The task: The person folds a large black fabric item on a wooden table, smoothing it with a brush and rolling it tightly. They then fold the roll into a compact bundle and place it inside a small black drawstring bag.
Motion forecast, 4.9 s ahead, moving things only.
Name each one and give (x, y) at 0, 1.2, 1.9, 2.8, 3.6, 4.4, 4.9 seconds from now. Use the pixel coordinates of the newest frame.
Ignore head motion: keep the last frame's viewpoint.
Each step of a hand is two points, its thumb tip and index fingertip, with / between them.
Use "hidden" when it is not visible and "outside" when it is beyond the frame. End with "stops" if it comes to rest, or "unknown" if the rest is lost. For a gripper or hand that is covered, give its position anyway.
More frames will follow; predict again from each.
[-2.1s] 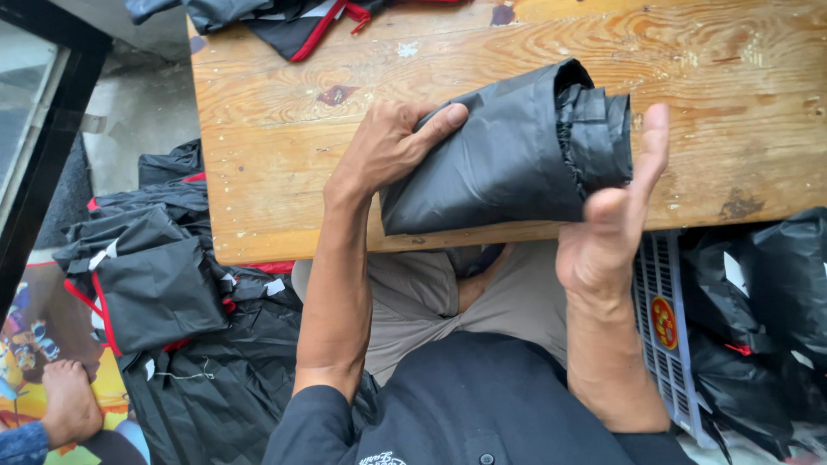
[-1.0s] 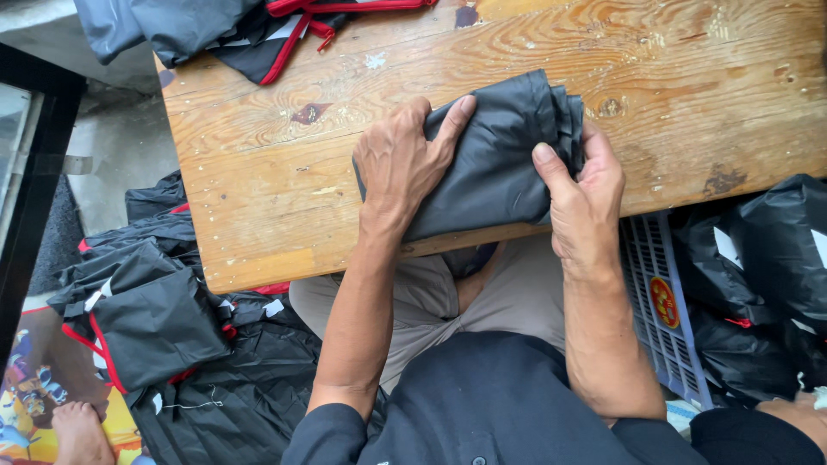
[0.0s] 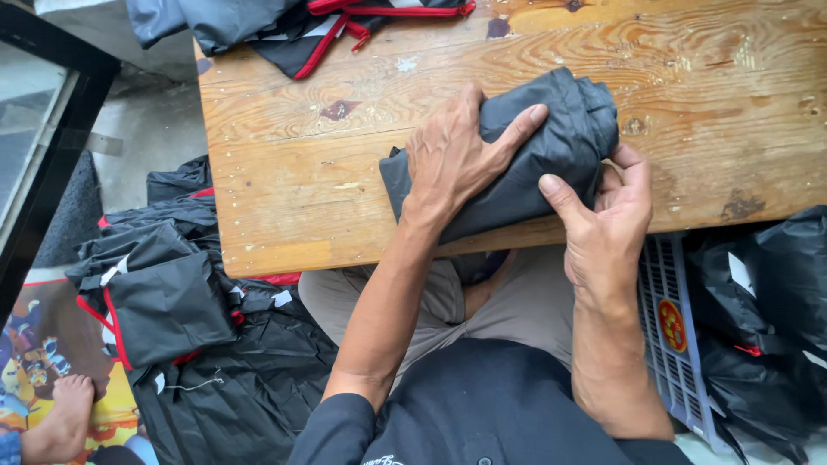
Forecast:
folded black fabric cover: (504, 158) (488, 168) (486, 166) (490, 180) (500, 175) stops
left hand: (539, 119)/(478, 133) (525, 146)/(483, 131) (475, 113)/(458, 127) (507, 162)/(479, 127) (513, 170)/(496, 130) (507, 159)/(494, 126) (513, 158)/(493, 121)
right hand: (546, 186)/(604, 150) (512, 139)/(528, 77) (493, 145)/(507, 82) (536, 162)/(539, 121) (504, 172)/(506, 127) (528, 148)/(531, 109) (617, 115)/(657, 69)

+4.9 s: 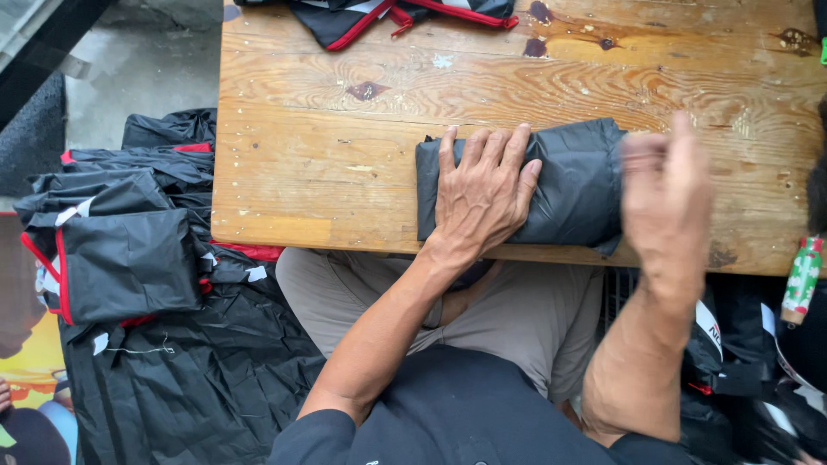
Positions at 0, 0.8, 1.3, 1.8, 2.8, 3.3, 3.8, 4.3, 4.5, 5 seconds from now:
folded black fabric cover: (527, 186) (548, 176) (555, 181) (559, 184) (524, 203) stops
left hand: (538, 170)/(526, 131) (593, 141)/(537, 144) (587, 138)/(544, 144) (592, 142)/(549, 147) (567, 150)/(560, 103) (501, 161)/(482, 143) (498, 151)/(488, 152) (571, 190)/(570, 142) (453, 154)/(428, 111) (496, 169)/(465, 146)
right hand: (645, 149)/(684, 115) (602, 226)/(604, 231) (626, 226)/(635, 225) (580, 224)/(607, 224) (574, 172)/(585, 139) (584, 175)/(625, 152) (597, 173)/(616, 157) (600, 182)/(618, 165) stops

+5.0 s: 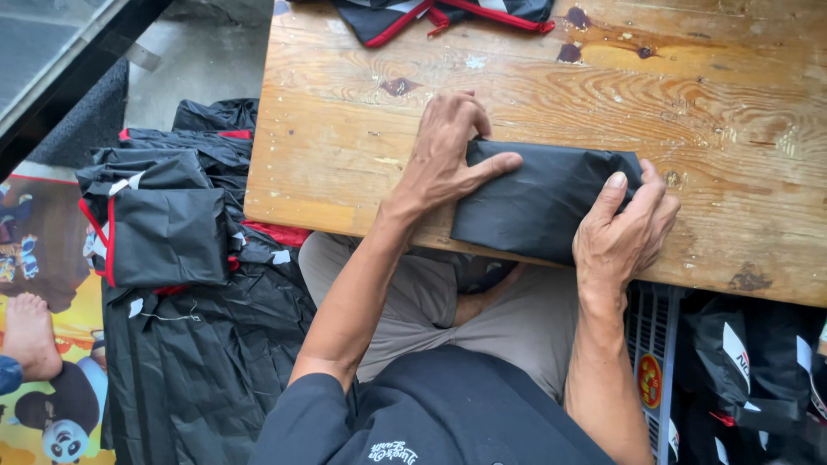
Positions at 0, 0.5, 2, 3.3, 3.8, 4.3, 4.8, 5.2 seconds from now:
folded black fabric cover: (545, 199) (542, 203) (532, 175) (540, 182) (533, 187) (531, 197) (556, 142) (560, 146)
left hand: (517, 167)/(489, 144) (516, 175)/(478, 162) (492, 236)/(499, 244) (618, 159)/(612, 109) (608, 147)/(593, 74) (605, 138)/(552, 121) (539, 79)/(508, 90) (529, 162)/(506, 68)
right hand: (623, 185)/(646, 172) (620, 183)/(642, 169) (578, 171)/(655, 145) (578, 178)/(606, 164) (565, 168)/(604, 157) (560, 177)/(607, 143) (557, 180)/(597, 144) (561, 177)/(583, 140)

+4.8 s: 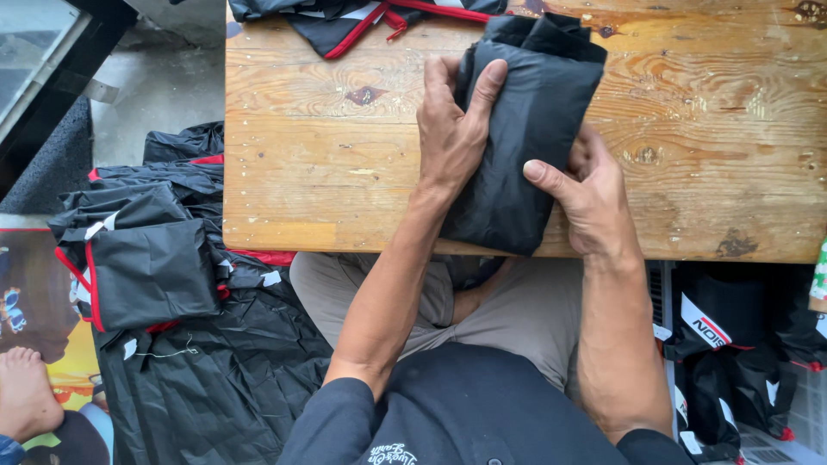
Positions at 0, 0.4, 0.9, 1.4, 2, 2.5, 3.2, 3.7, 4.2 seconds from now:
folded black fabric cover: (527, 136) (532, 139) (533, 153) (527, 144) (506, 154) (489, 174) (493, 173) (485, 182) (501, 175)
left hand: (500, 77)/(472, 90) (502, 160)/(469, 66) (507, 156)/(496, 113) (504, 198)/(493, 163) (475, 221)/(472, 186) (478, 210)/(463, 162) (461, 132)/(453, 92) (479, 110)/(483, 120) (477, 101)/(466, 148)
right hand: (533, 173)/(570, 131) (537, 170)/(555, 129) (531, 172)/(549, 154) (581, 163)/(616, 118) (496, 176)/(535, 109) (490, 231)/(527, 154) (473, 121)/(494, 136) (485, 121)/(503, 143) (570, 105)/(568, 81)

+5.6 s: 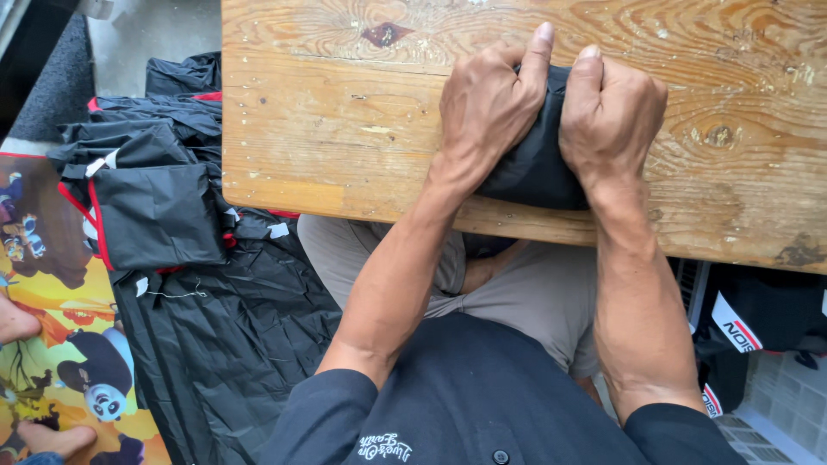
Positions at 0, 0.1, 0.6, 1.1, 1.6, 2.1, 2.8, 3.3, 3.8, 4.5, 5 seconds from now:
folded black fabric cover: (543, 139) (542, 135) (543, 130) (542, 128) (548, 126) (546, 127) (562, 70) (525, 42) (518, 26) (563, 191) (595, 168)
black pouch with red zipper: hidden hidden hidden hidden hidden hidden outside hidden hidden (548, 21) (513, 50)
left hand: (549, 38)/(528, 96) (541, 35)/(529, 91) (540, 29)/(531, 82) (539, 28)/(525, 85) (545, 14)/(530, 74) outside/(533, 82) outside outside outside (496, 115)/(530, 95) (485, 165)/(506, 120)
right hand: (591, 52)/(592, 114) (589, 39)/(601, 113) (530, 120)/(538, 89) (541, 85)/(554, 98) (543, 107)/(555, 79) (541, 106)/(554, 82) (571, 43)/(550, 14) (541, 35)/(550, 33) (545, 14)/outside (612, 184)/(604, 132) (633, 180)/(648, 135)

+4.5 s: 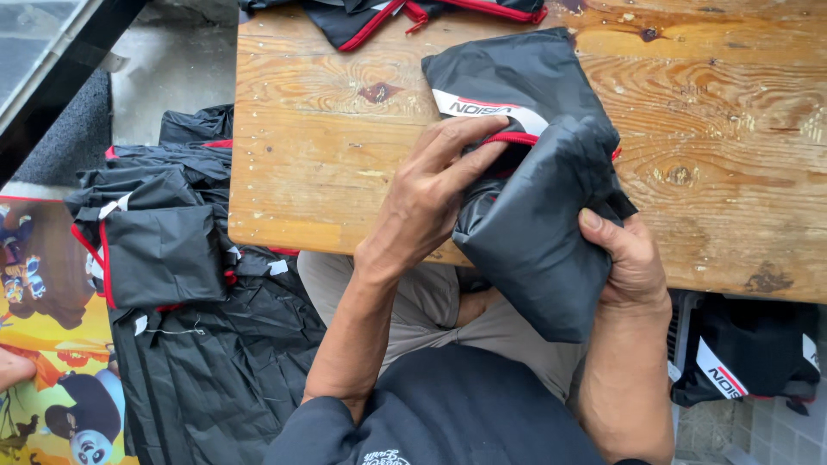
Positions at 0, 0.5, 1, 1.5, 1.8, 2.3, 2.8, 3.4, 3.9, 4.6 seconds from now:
folded black fabric cover: (545, 230) (571, 210) (585, 212) (565, 223) (588, 235) (578, 223) (620, 214) (582, 223) (586, 282) (589, 248)
black pouch with red zipper: (517, 93) (491, 114) (507, 109) (430, 175) (514, 110) (509, 102) (477, 85) (477, 85) (477, 85) (490, 79)
left hand: (479, 166)/(506, 150) (472, 208)/(487, 170) (492, 226)/(499, 203) (484, 217)/(472, 170) (510, 231)/(511, 188) (502, 203)/(490, 169) (540, 244)/(478, 158) (537, 269)/(509, 180) (526, 326)/(531, 245) (502, 156)/(496, 152)
right hand: (587, 224)/(579, 177) (604, 221)/(616, 181) (601, 222)/(637, 192) (566, 234)/(594, 197) (589, 273)/(687, 240) (574, 256)/(666, 230) (634, 238)/(653, 220) (589, 287)/(646, 230) (577, 332)/(600, 261) (592, 259)/(612, 225)

